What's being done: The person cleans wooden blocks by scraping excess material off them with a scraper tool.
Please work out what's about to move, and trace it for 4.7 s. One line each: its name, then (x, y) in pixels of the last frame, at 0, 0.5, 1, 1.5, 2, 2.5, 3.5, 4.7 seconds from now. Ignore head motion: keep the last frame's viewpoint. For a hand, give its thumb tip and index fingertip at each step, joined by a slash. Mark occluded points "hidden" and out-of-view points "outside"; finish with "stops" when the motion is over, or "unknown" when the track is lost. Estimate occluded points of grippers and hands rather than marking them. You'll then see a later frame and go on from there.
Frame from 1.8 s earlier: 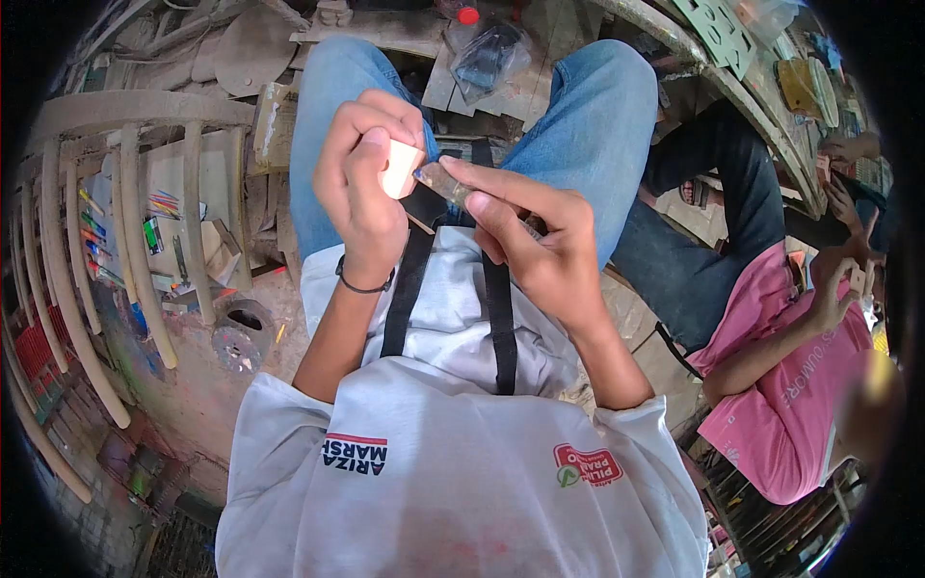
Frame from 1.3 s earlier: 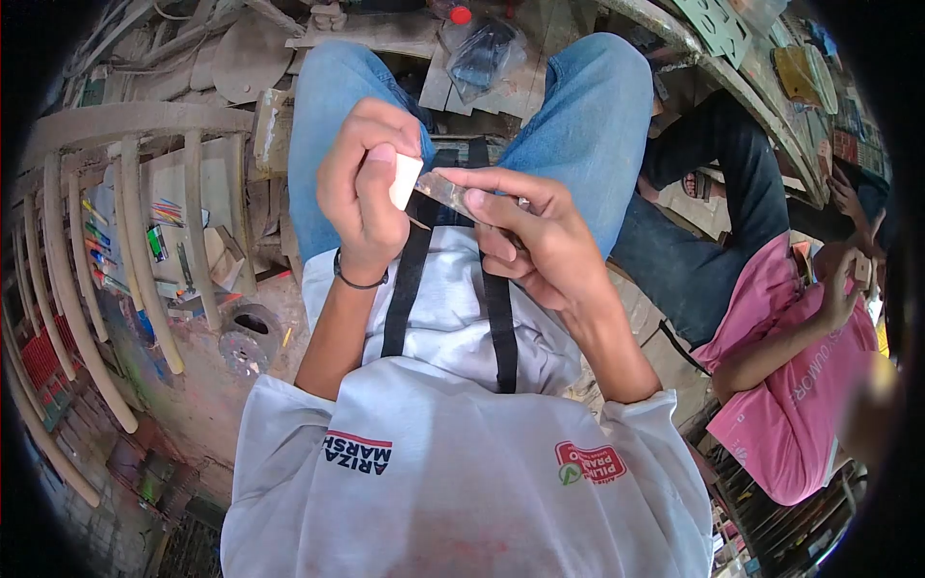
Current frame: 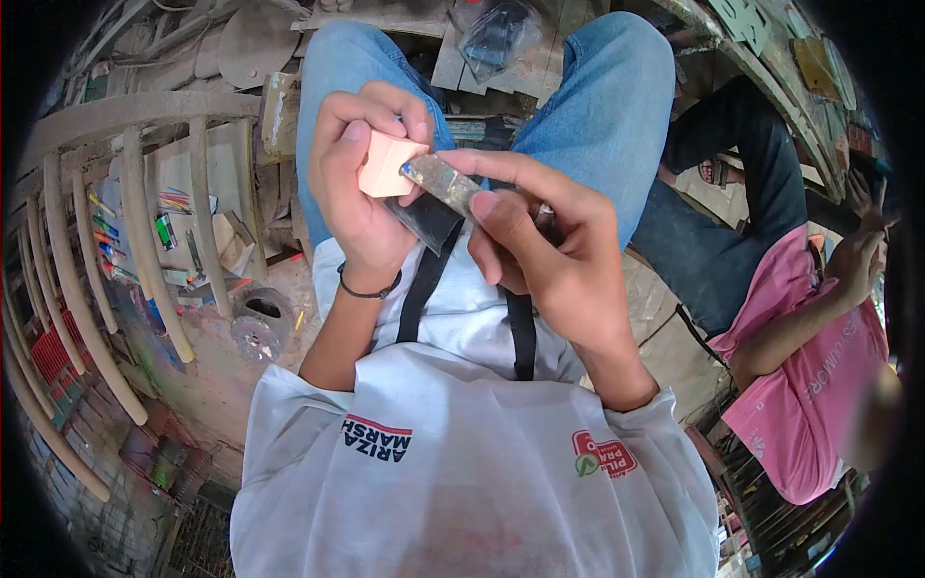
small wooden cube with holes: (389, 165) (386, 157) (412, 156) (394, 155) (411, 145) (400, 146) (391, 148) (378, 170)
flat metal scraper blade: (448, 185) (439, 179) (435, 163) (418, 165) (461, 162) (435, 155) (431, 156) (444, 214)
dark sandpaper piece: (429, 221) (429, 218) (440, 244) (423, 243) (435, 215) (431, 215) (428, 214) (416, 243)
small brown-handled carving tool: (545, 217) hidden hidden hidden hidden hidden hidden (536, 253)
left hand: (348, 126)/(388, 127) (354, 119)/(384, 132) (403, 114)/(420, 138) (376, 109)/(410, 137) (390, 106)/(416, 123) (381, 109)/(407, 126) (366, 113)/(393, 131) (359, 122)/(388, 143)
right hand: (488, 202)/(449, 169) (475, 192)/(443, 155) (513, 199)/(452, 152) (488, 211)/(444, 176) (485, 185)/(458, 153) (474, 173)/(442, 142) (471, 173)/(438, 143) (483, 238)/(450, 194)

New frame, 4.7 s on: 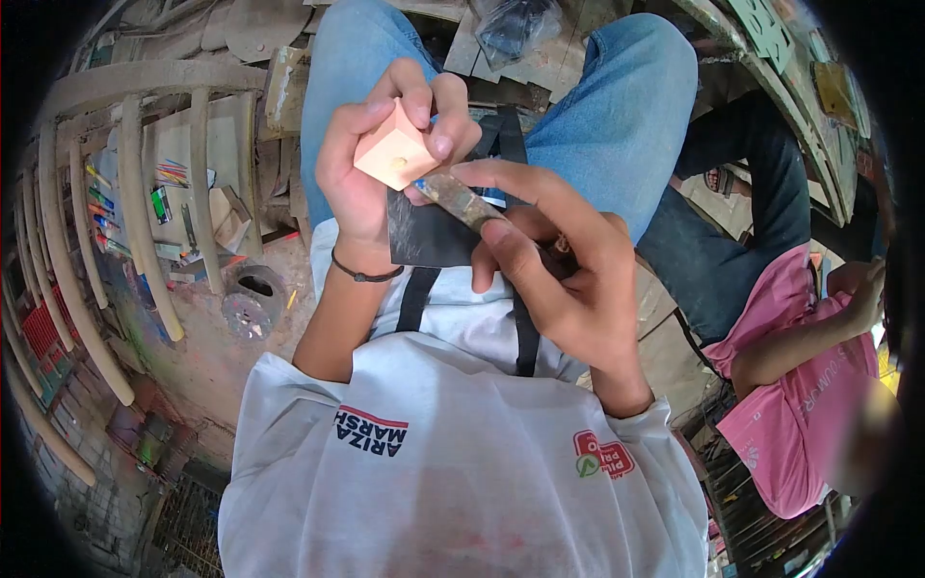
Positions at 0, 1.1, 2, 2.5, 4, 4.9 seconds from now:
small wooden cube with holes: (395, 149) (447, 157) (474, 163) (477, 172) (480, 193) (465, 186)
flat metal scraper blade: (462, 202) (494, 140) (472, 116) (460, 127) (447, 156) (471, 141)
dark sandpaper piece: (431, 231) (454, 277) (476, 299) (474, 306) (458, 315) (442, 311)
small brown-handled carving tool: (558, 251) hidden (581, 131) (575, 130) (562, 125) (587, 108)
left hand: (378, 96)/(408, 121) (400, 72)/(483, 126) (446, 122)/(499, 158) (443, 120)/(504, 179) (477, 158)/(484, 237) (444, 120)/(484, 214)
right hand: (503, 231)/(471, 181) (531, 150)/(513, 115) (509, 133)/(486, 99) (503, 138)/(481, 108) (482, 157)/(460, 134) (508, 122)/(482, 106)

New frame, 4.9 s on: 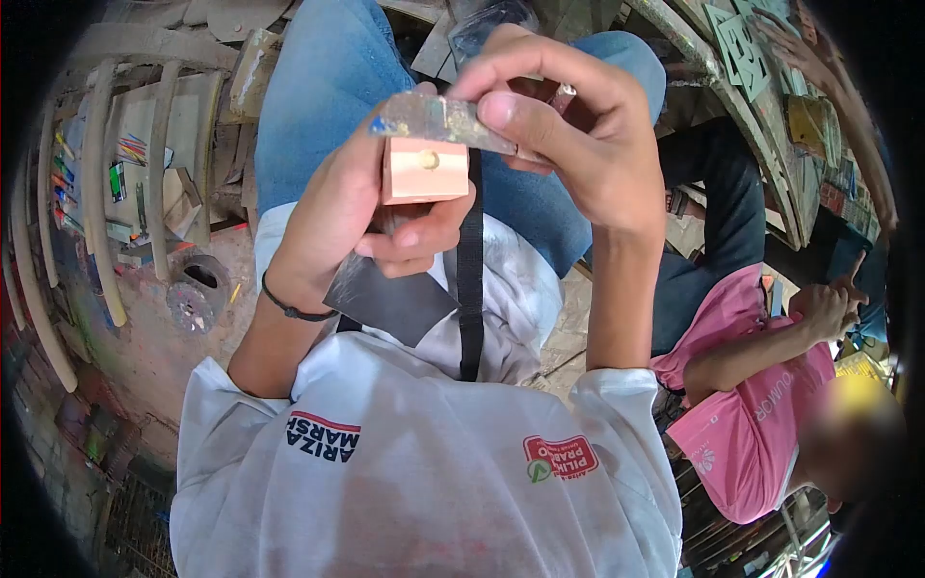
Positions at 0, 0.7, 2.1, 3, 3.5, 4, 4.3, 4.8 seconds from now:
small wooden cube with holes: (425, 169) (400, 147) (154, 128) (306, 134) (327, 139) (339, 148) (333, 139) (329, 138)
flat metal scraper blade: (438, 121) (480, 123) (495, 61) (411, 162) (421, 156) (413, 162) (425, 139) (448, 99)
dark sandpaper piece: (390, 299) (389, 246) (208, 190) (331, 233) (330, 231) (332, 237) (329, 229) (353, 260)
left hand: (412, 101)/(441, 199) (384, 84)/(405, 133) (154, 127)/(177, 120) (273, 88)/(321, 105) (307, 93)/(357, 118) (327, 102)/(360, 131) (316, 95)/(356, 122) (323, 86)/(360, 111)
right hand: (479, 105)/(455, 88) (437, 119)/(443, 90) (499, 96)/(498, 56) (421, 183)/(380, 137) (435, 176)/(392, 132) (441, 170)/(393, 136) (426, 204)/(386, 178) (468, 133)/(443, 57)

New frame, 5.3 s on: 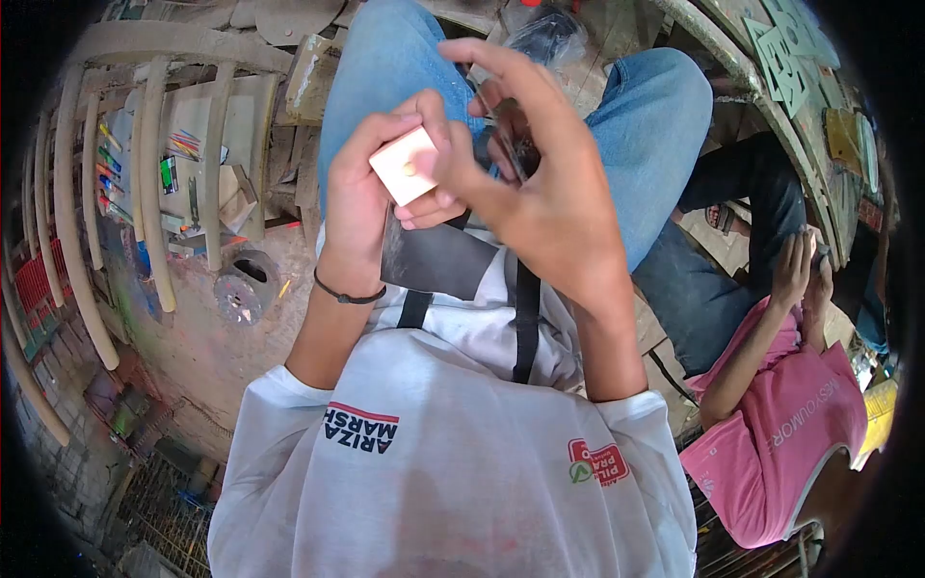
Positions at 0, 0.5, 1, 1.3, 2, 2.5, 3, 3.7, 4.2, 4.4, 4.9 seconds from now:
small wooden cube with holes: (408, 165) (391, 151) (412, 129) (418, 108) (418, 96) (421, 100) (418, 117) (422, 122) (433, 107) stops
flat metal scraper blade: (506, 127) (480, 112) (514, 104) (618, 91) hidden hidden hidden hidden hidden hidden hidden
dark sandpaper piece: (435, 260) (421, 283) (430, 252) (436, 209) (444, 184) (444, 174) (431, 191) (437, 197) (436, 200) (439, 197) (446, 188)
small brown-handled carving tool: hidden hidden hidden (679, 92) (605, 44) (508, 125) (506, 148) (498, 137) (505, 119) (503, 121) (496, 128)
left hand: (400, 109)/(433, 147) (391, 102)/(421, 140) (390, 88)/(426, 105) (399, 76)/(440, 88) (397, 55)/(437, 70) (383, 54)/(436, 70) (379, 77)/(421, 81) (395, 86)/(425, 88) (403, 62)/(436, 75) (414, 76)/(440, 84) (422, 67)/(455, 92)
right hand: (461, 148)/(463, 58) (505, 143)/(482, 79) (536, 134)/(533, 107) (631, 52)/(631, 47) (603, 4)/outside (489, 128)/(483, 110) (461, 129)/(458, 138) (462, 139)/(468, 130) (461, 119)/(462, 120) (471, 127)/(469, 137) (476, 129)/(485, 110)

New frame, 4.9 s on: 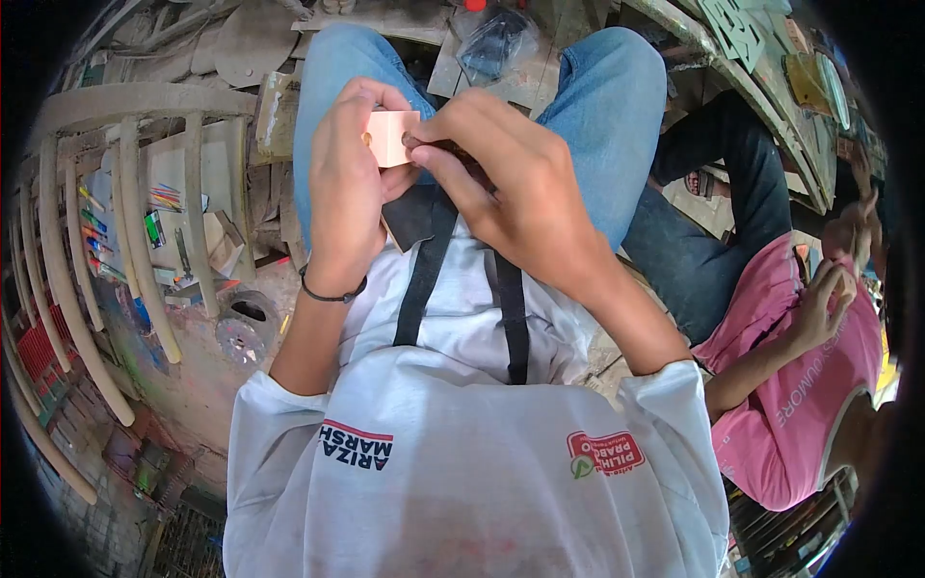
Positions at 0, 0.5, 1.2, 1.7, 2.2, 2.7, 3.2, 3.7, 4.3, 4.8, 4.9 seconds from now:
small wooden cube with holes: (390, 139) (389, 153) (383, 168) (382, 182) (380, 173) (378, 171) (413, 196) (463, 127) (468, 124) (477, 124) (482, 144)
dark sandpaper piece: (410, 217) (411, 228) (402, 258) (396, 278) (396, 238) (403, 225) hidden hidden (462, 262) (482, 248) (482, 233)
small brown-handled carving tool: (448, 149) (460, 184) (477, 173) (459, 179) (442, 185) (458, 181) (509, 164) (566, 149) (574, 161) (582, 173) (588, 184)
left hand: (366, 99)/(403, 118) (356, 119)/(386, 128) (356, 135)/(386, 122) (375, 138)/(404, 159) (356, 133)/(380, 144) (359, 138)/(379, 139) (423, 198)/(431, 153) (499, 125)/(491, 81) (459, 69)/(486, 108) (494, 122)/(494, 107) (514, 144)/(505, 117)
right hand: (429, 153)/(433, 133) (433, 171)/(433, 159) (425, 173)/(436, 175) (416, 220)/(415, 198) (407, 174)/(416, 170) (415, 171)/(424, 172) (448, 191)/(455, 200) (526, 126)/(528, 130) (516, 154)/(535, 143) (534, 149)/(544, 151) (532, 155)/(541, 162)

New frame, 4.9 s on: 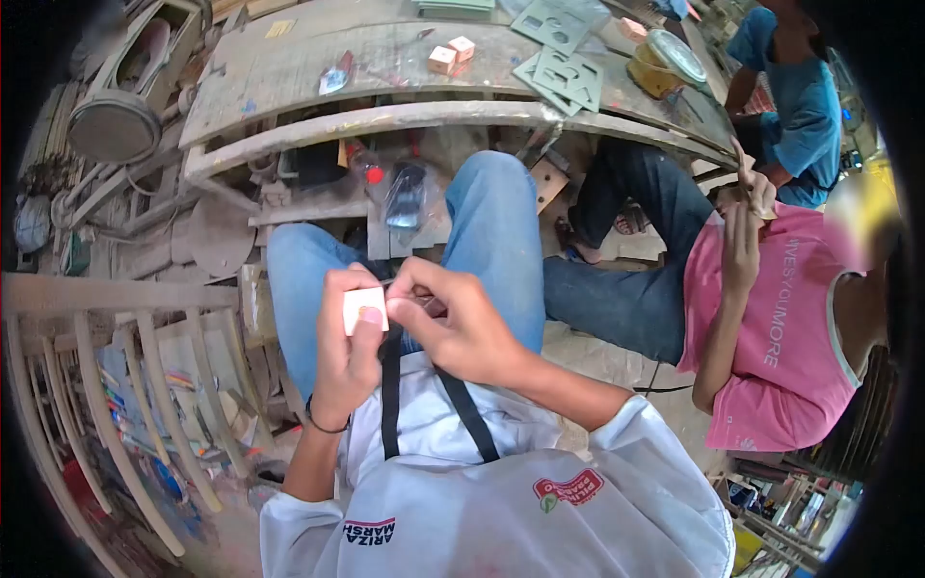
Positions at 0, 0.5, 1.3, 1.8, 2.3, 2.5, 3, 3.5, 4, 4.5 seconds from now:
small wooden cube with holes: (364, 309) (391, 355) (360, 305) (358, 306) (354, 315) (356, 317) (360, 347) (365, 329) stops
dark sandpaper piece: (379, 351) (336, 301) (391, 390) (392, 391) (390, 393) (392, 392) (369, 391) hidden hidden hidden
small brown-handled carving tool: (428, 305) (425, 299) (420, 289) (433, 269) (405, 273) (407, 275) (442, 275) (445, 280) stops
left hand: (376, 304)/(373, 291) (402, 384)/(410, 345) (335, 274)/(367, 283) (337, 274)/(372, 289) (335, 282)/(368, 298) (337, 282)/(370, 299) (368, 320)/(387, 317) (400, 310)/(385, 311) (401, 307)/(386, 311) (392, 305)/(389, 312)
right hand: (391, 304)/(399, 305) (411, 353)/(414, 360) (396, 296)/(396, 281) (417, 269)/(404, 261) (421, 271)/(408, 273) (423, 271)/(412, 277) (418, 286)/(408, 284) (406, 299)/(399, 294) stops

